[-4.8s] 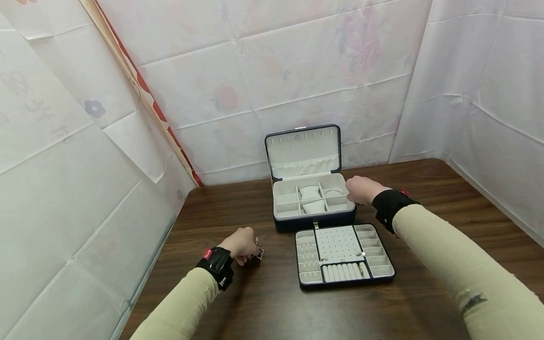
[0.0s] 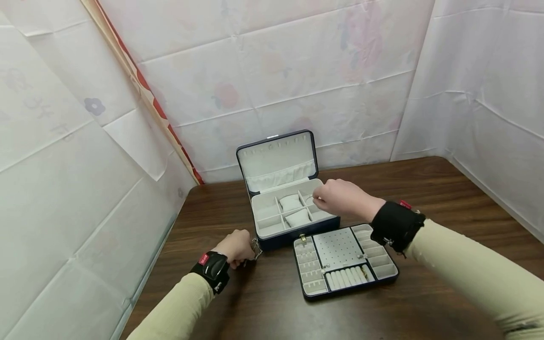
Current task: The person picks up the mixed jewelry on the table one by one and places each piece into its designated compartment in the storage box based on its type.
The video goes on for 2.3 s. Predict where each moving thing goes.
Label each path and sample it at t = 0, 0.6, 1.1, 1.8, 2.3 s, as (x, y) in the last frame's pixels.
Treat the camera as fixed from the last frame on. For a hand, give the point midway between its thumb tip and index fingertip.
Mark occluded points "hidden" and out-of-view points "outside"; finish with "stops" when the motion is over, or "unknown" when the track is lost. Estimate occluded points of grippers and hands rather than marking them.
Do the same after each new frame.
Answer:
silver chain necklace: (256, 249) (253, 251) (252, 251) (241, 244) (245, 231)
left hand: (240, 259) (235, 262) (236, 260) (225, 233) (228, 218)
right hand: (314, 204) (306, 228) (309, 229) (310, 229) (303, 228)

